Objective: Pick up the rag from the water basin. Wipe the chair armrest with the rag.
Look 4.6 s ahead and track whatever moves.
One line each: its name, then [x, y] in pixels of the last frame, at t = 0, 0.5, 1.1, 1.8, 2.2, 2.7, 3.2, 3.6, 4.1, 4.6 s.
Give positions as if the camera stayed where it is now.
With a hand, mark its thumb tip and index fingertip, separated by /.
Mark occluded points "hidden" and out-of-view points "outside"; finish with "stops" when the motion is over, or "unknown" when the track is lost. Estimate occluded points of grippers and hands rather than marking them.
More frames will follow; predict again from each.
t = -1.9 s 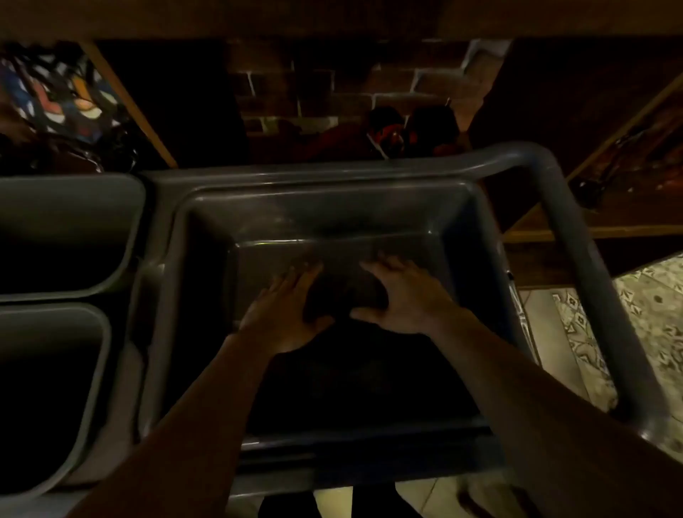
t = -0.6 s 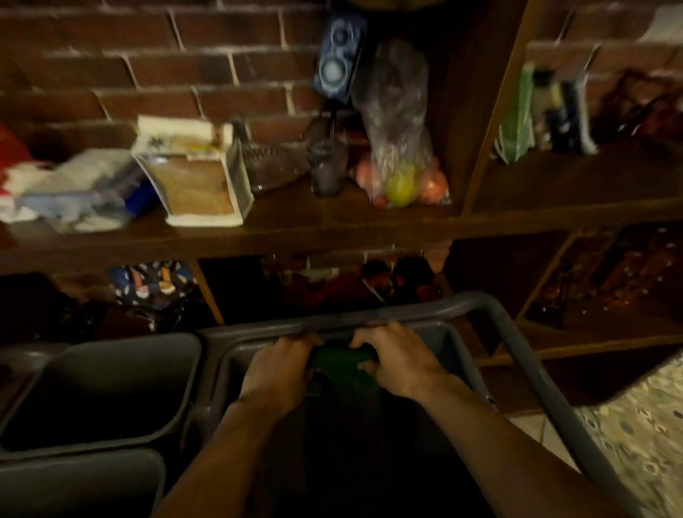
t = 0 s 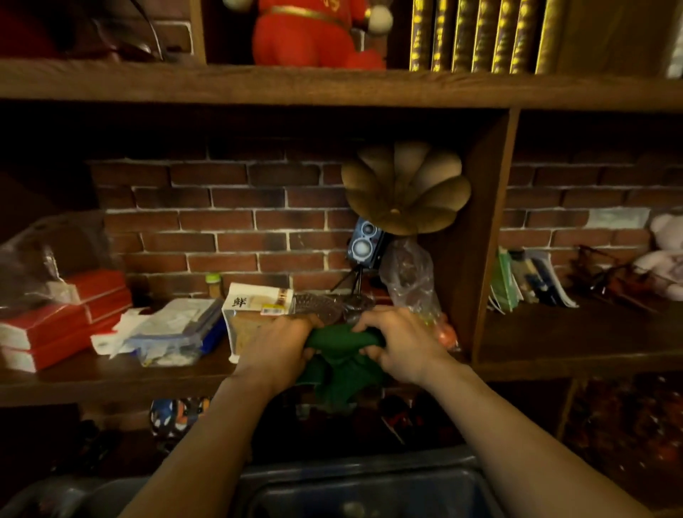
green rag: [341, 361] [347, 342] outside hidden hidden outside outside outside outside outside
left hand: [313, 347]/[322, 329] [324, 322]/[338, 298] [635, 408]/[671, 387] unknown
right hand: [360, 350]/[353, 334] [375, 330]/[366, 312] outside unknown

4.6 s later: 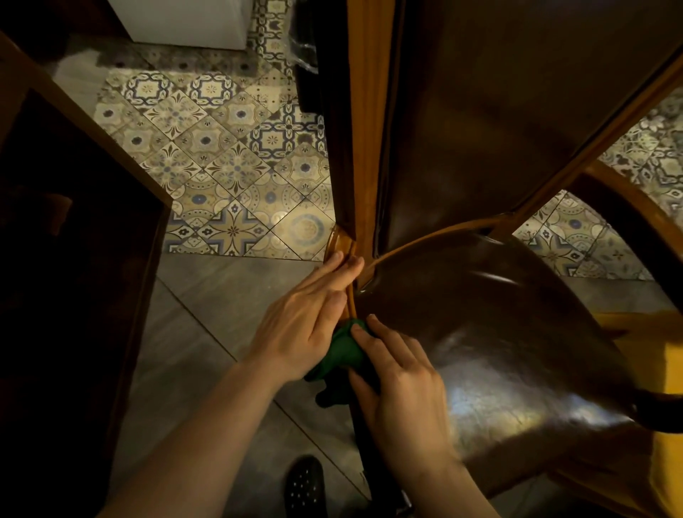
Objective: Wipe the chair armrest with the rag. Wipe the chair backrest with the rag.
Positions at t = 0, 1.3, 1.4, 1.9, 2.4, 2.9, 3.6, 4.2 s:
green rag: [344, 361] [433, 482] outside outside outside outside hidden hidden
left hand: [338, 287]/[358, 259] [400, 450]/[412, 388] [414, 478]/[427, 415] [422, 493]/[435, 436] outside/[485, 447] [445, 505]/[440, 432] unknown
right hand: [348, 382]/[355, 330] outside/[464, 466] outside/[451, 505] outside outside outside unknown

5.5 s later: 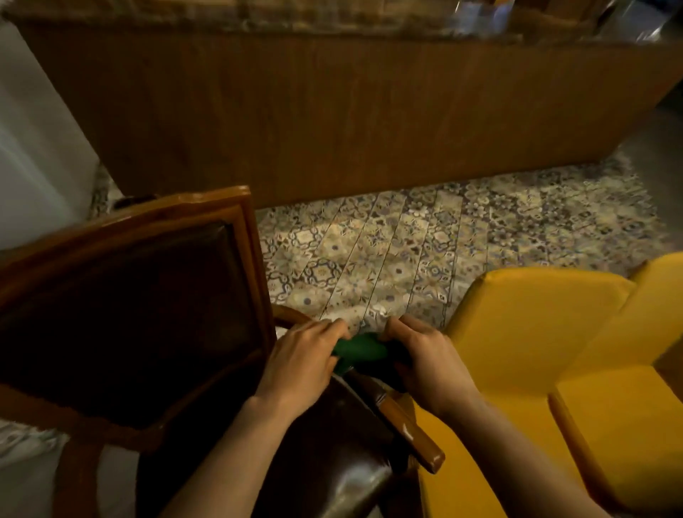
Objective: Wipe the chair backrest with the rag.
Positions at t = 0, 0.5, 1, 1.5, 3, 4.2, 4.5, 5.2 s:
green rag: [364, 352] [355, 364] [346, 366] [339, 361] [381, 343] [423, 450] [444, 474] [520, 427]
left hand: [336, 362]/[349, 341] [341, 384]/[347, 361] [328, 338]/[329, 325] [318, 313]/[317, 302] [319, 304]/[321, 295] [387, 385]/[387, 365] [386, 385]/[387, 365] [507, 439]/[519, 396]
right hand: [387, 360]/[382, 343] [368, 365]/[356, 348] [357, 381]/[350, 358] [343, 357]/[337, 341] [394, 354]/[395, 333] [446, 503]/[438, 459] [467, 511]/[454, 476] [540, 438]/[536, 405]

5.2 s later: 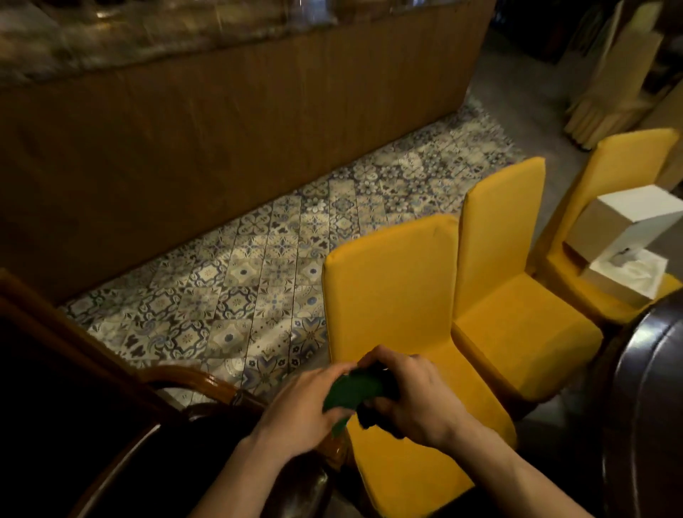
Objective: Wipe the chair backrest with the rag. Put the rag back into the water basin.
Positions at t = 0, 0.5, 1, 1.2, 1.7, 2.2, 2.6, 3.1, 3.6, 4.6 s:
green rag: [359, 395] [373, 277] [380, 83] [355, 33] hidden hidden hidden hidden hidden hidden
left hand: [356, 409]/[360, 362] [314, 260]/[334, 242] [254, 34]/outside outside unknown
right hand: [372, 400]/[362, 369] [420, 274]/[404, 255] [461, 52]/[443, 13] outside unknown

